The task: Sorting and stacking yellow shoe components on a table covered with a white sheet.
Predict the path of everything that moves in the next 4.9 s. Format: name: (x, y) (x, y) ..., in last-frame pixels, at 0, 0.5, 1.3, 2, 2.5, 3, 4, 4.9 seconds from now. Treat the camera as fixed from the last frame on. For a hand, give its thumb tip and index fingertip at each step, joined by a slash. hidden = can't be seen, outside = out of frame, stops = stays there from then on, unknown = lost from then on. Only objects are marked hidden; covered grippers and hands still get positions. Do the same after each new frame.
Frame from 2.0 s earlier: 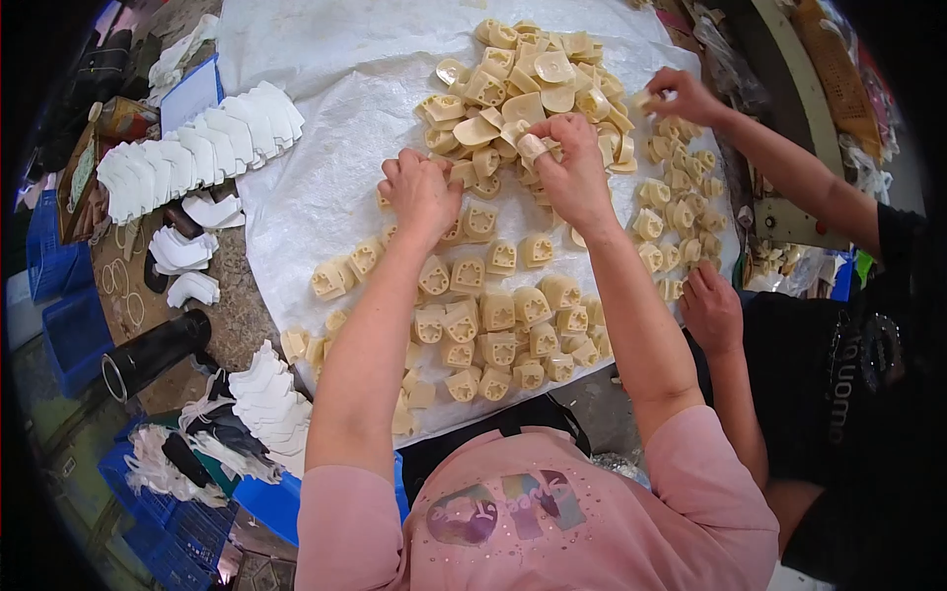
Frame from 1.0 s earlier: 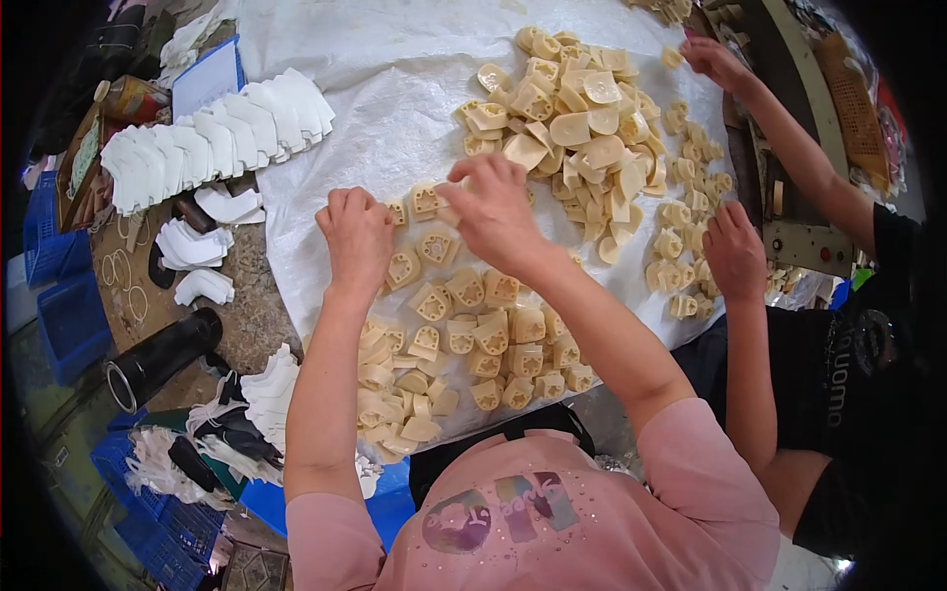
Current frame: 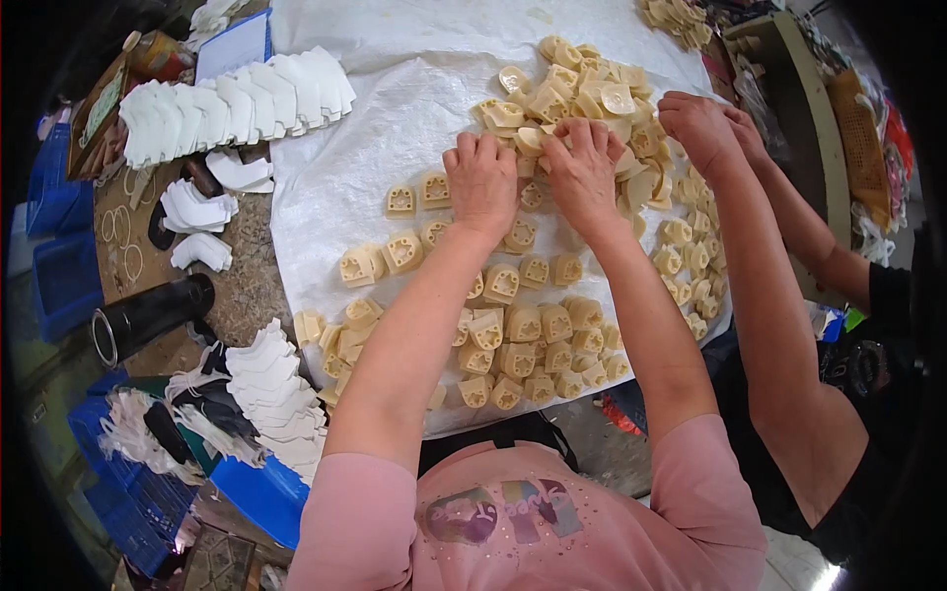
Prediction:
yellow plastic heel piece: (400, 199) (400, 199) (376, 205) (355, 210) (356, 213) (359, 211) (351, 212) (351, 212)
yellow plastic heel piece: hidden hidden (416, 181) (397, 204) (387, 204) (399, 191) (400, 201) (400, 201)
left hand: (508, 178)/(508, 158) (355, 209)/(348, 212) (394, 217)/(388, 187) (357, 235)/(350, 219) (351, 233)/(348, 224) (355, 230)/(353, 221) (492, 182)/(490, 175) (349, 229)/(352, 216)
right hand: (552, 160)/(549, 149) (552, 153)/(551, 136) (436, 198)/(426, 188) (427, 213)/(420, 198) (407, 215)/(397, 214) (409, 212)/(408, 208) (522, 132)/(522, 117) (409, 149)/(416, 139)

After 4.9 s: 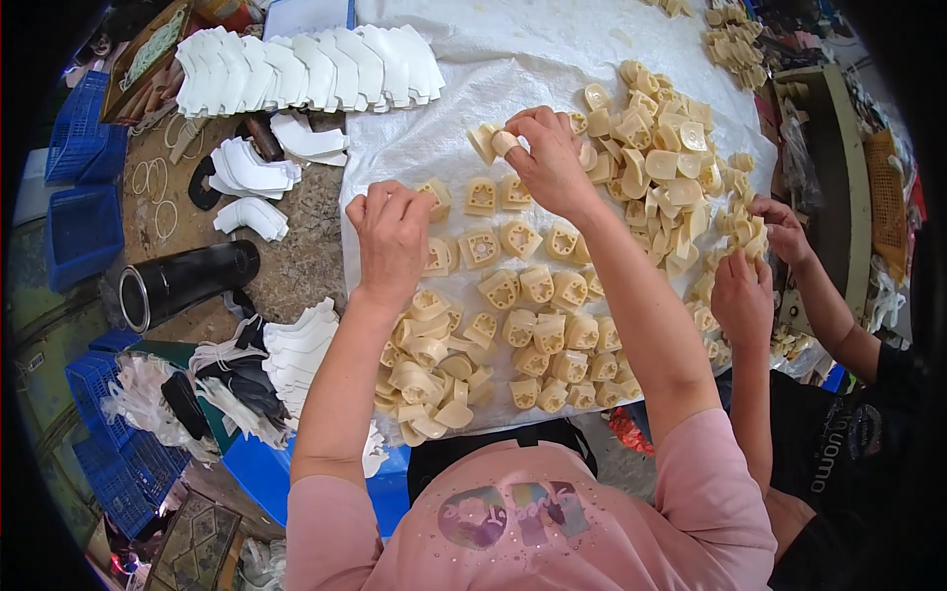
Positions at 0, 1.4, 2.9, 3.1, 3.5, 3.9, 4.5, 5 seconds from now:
yellow plastic heel piece: (485, 142) (442, 151) stops
left hand: (426, 216)/(433, 203) (381, 219)/(381, 206) (362, 222)/(357, 203) (369, 210)/(366, 191) (558, 176)/(564, 166) (565, 167)/(571, 147) (460, 160)/(457, 151) (460, 152)/(458, 125)
right hand: (499, 147)/(504, 138) (594, 159)/(578, 141) (435, 204)/(414, 187) (548, 185)/(532, 163) (600, 174)/(601, 174) (597, 186)/(598, 186) (543, 156)/(533, 148) (568, 180)/(548, 154)

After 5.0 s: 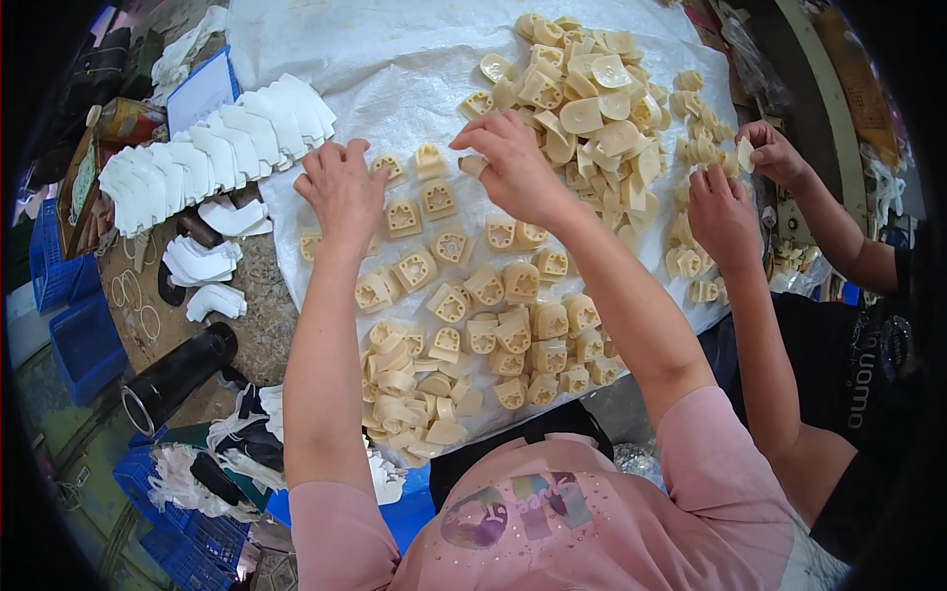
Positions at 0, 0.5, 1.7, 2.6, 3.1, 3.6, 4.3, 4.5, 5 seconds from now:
left hand: (378, 176)/(366, 150) (469, 171)/(473, 153) (457, 174)/(465, 166) (537, 194)/(532, 191) (529, 191)/(530, 182) (535, 189)/(535, 188) (428, 173)/(423, 167) (423, 171)/(422, 167) (532, 185)/(527, 174)
right hand: (490, 167)/(458, 148) (619, 153)/(615, 128) (504, 192)/(497, 188) (566, 160)/(564, 147) (579, 157)/(586, 135) (587, 160)/(594, 138) (500, 202)/(496, 189) (515, 213)/(497, 201) (650, 167)/(651, 142)

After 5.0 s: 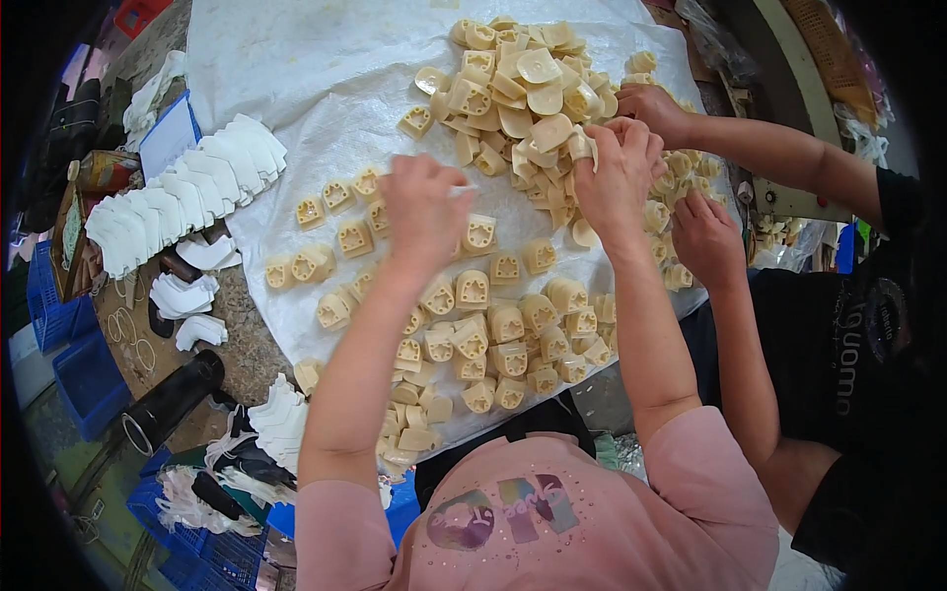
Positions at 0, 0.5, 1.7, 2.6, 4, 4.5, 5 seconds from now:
yellow plastic heel piece: hidden hidden hidden hidden (393, 226) (276, 276) (272, 282)
yellow plastic heel piece: hidden hidden hidden (584, 152) (465, 217) (448, 209) (432, 229)
left hand: (467, 193)/(461, 183) (492, 172)/(490, 173) (344, 195)/(338, 164) (515, 148)/(508, 130) (393, 246)/(381, 228) (265, 281)/(246, 272) (422, 289)/(407, 270)
right hand: (588, 157)/(586, 131) (572, 149)/(576, 133) (429, 170)/(414, 149) (567, 157)/(572, 133) (478, 225)/(472, 214) (467, 222)/(460, 207) (458, 235)/(447, 232)

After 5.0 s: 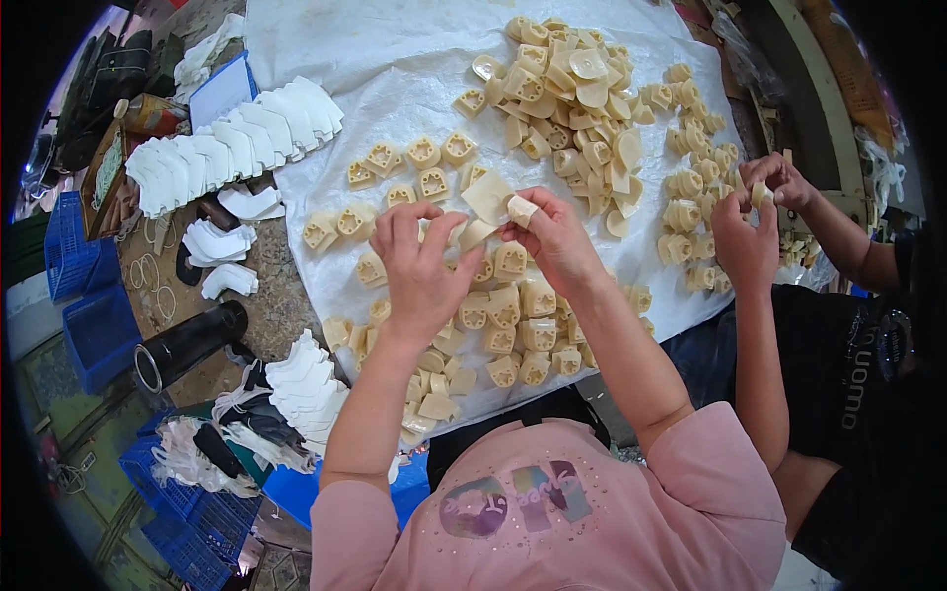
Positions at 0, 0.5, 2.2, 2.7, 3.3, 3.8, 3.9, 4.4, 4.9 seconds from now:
yellow plastic heel piece: (488, 195) (442, 191) hidden hidden hidden hidden hidden hidden hidden
yellow plastic heel piece: (473, 233) (424, 228) hidden hidden hidden hidden hidden hidden hidden
left hand: (471, 250)/(462, 228) (425, 241)/(410, 226) (528, 151)/(535, 143) (466, 168)/(450, 160) (476, 221)/(470, 209) (473, 213)/(469, 203) (495, 209)/(494, 196) (554, 204)/(559, 189) (549, 202)/(555, 185)
right hand: (512, 203)/(501, 201) (455, 202)/(449, 186) (557, 230)/(556, 205) (595, 176)/(601, 150) (556, 257)/(552, 241) (575, 242)/(573, 225) (594, 210)/(599, 194) (598, 197)/(596, 183) (584, 256)/(577, 246)

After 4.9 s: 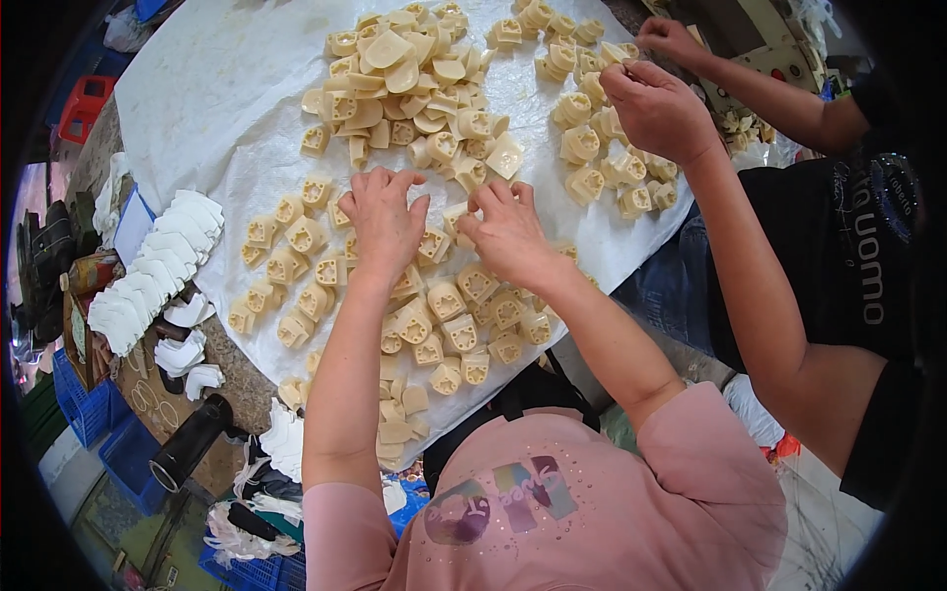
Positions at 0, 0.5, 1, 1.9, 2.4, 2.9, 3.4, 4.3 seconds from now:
yellow plastic heel piece: hidden (504, 157) (506, 185) (514, 190) hidden hidden hidden hidden
yellow plastic heel piece: hidden hidden (453, 169) (423, 197) (463, 199) hidden hidden hidden
yellow plastic heel piece: hidden hidden (506, 149) (506, 149) (506, 149) (505, 151) (525, 151) (543, 202)
left hand: (421, 200)/(419, 181) (428, 156)/(440, 146) (450, 201)/(441, 180) (421, 227)/(411, 207) (455, 225)/(449, 203) (514, 230)/(520, 217) (496, 195)/(507, 182) (510, 210)/(517, 194)
right hand: (483, 236)/(472, 229) (508, 171)/(519, 163) (552, 220)/(547, 209) (535, 203)/(530, 198) (547, 216)/(533, 199) (523, 158)/(521, 141) (539, 165)/(544, 163) (555, 230)/(551, 219)

